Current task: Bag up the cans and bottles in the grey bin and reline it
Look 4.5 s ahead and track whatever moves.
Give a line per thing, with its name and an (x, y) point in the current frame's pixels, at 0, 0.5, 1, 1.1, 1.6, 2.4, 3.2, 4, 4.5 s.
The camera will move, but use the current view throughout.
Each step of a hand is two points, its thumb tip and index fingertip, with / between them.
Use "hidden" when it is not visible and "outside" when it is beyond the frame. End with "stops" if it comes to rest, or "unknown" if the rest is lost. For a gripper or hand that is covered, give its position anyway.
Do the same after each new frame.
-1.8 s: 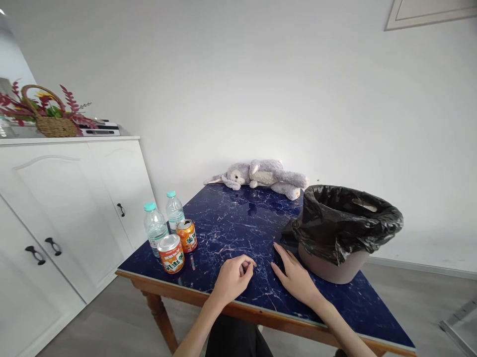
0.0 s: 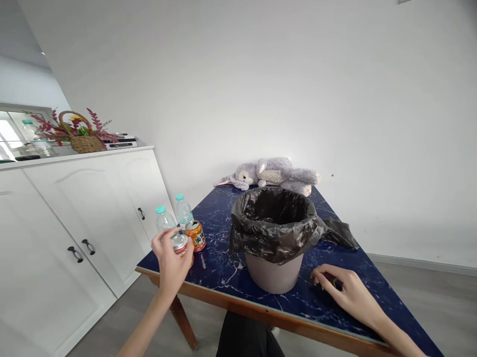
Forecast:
orange soda can: (182, 250) (176, 259) (188, 257) (184, 256) (226, 184) hidden hidden hidden hidden
clear water bottle with teal cap: (165, 225) (165, 225) (165, 225) (165, 225) (165, 225) (165, 225) (149, 225) (258, 220) hidden
left hand: (192, 240)/(183, 231) (181, 252)/(170, 248) (183, 242)/(194, 239) (181, 243)/(192, 239) (245, 188)/(234, 171) (273, 212)/(270, 209) (145, 213)/(139, 208) (238, 191)/(238, 184) (184, 201)/(178, 195)

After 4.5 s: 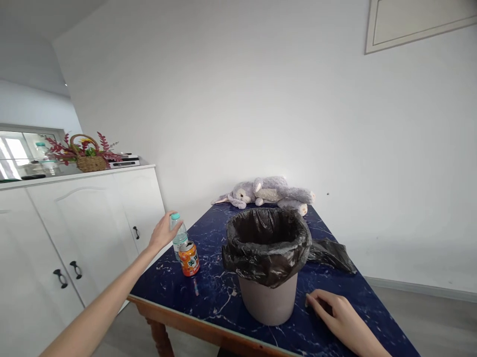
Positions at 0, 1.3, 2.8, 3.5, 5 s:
clear water bottle with teal cap: (179, 236) (251, 227) stops
left hand: (183, 221)/(177, 214) (188, 236)/(185, 227) (211, 232)/(210, 234) (216, 279)/(213, 264) (214, 277)/(212, 265)

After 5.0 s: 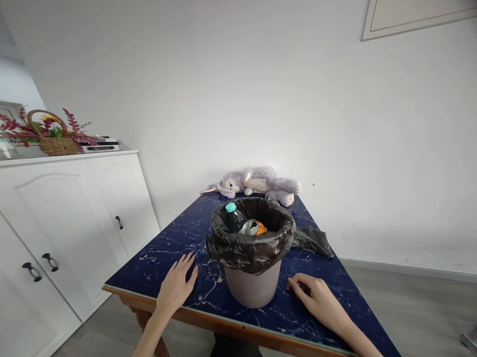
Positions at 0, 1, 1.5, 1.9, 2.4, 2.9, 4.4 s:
left hand: (198, 269)/(196, 256) (199, 268)/(196, 256) (198, 268)/(197, 256) (198, 268)/(197, 256) (198, 269)/(197, 257) (205, 229)/(223, 238) unknown
right hand: (290, 279)/(293, 295) (290, 279)/(294, 295) (290, 278)/(294, 294) (290, 278)/(294, 294) (290, 277)/(294, 294) (293, 213)/(288, 214) (286, 253)/(279, 231)

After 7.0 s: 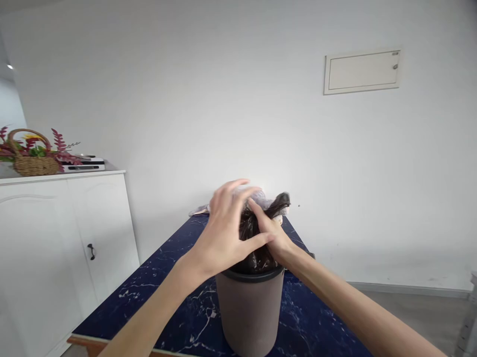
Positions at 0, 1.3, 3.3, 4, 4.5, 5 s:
black bin liner: (257, 243) (263, 254) (259, 255) (252, 261) stops
left hand: (271, 234)/(262, 204) (259, 252)/(255, 251) (257, 246)/(259, 254) (245, 240)/(246, 226) (246, 240)/(247, 226) (250, 238)/(250, 228)

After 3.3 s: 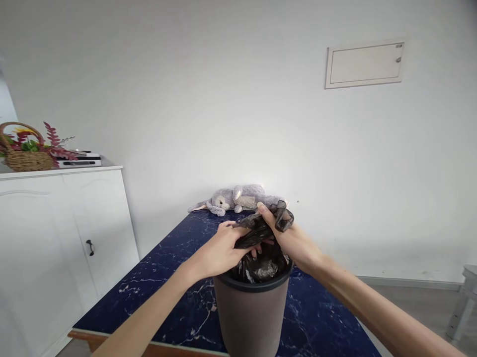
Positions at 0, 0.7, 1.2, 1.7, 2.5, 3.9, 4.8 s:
black bin liner: (261, 250) (254, 256) (253, 256) (252, 256) (251, 249) (254, 262) (244, 260)
left hand: (259, 241)/(261, 249) (246, 235)/(247, 221) (248, 235)/(248, 221) (251, 233)/(252, 223) (244, 213)/(247, 207) (226, 243)/(217, 248) (200, 284)/(200, 283)
right hand: (256, 205)/(250, 225) (285, 245)/(251, 253) (273, 242)/(249, 252) (271, 246)/(248, 239) (267, 222)/(249, 218) (297, 242)/(298, 251) (258, 239)/(245, 246)

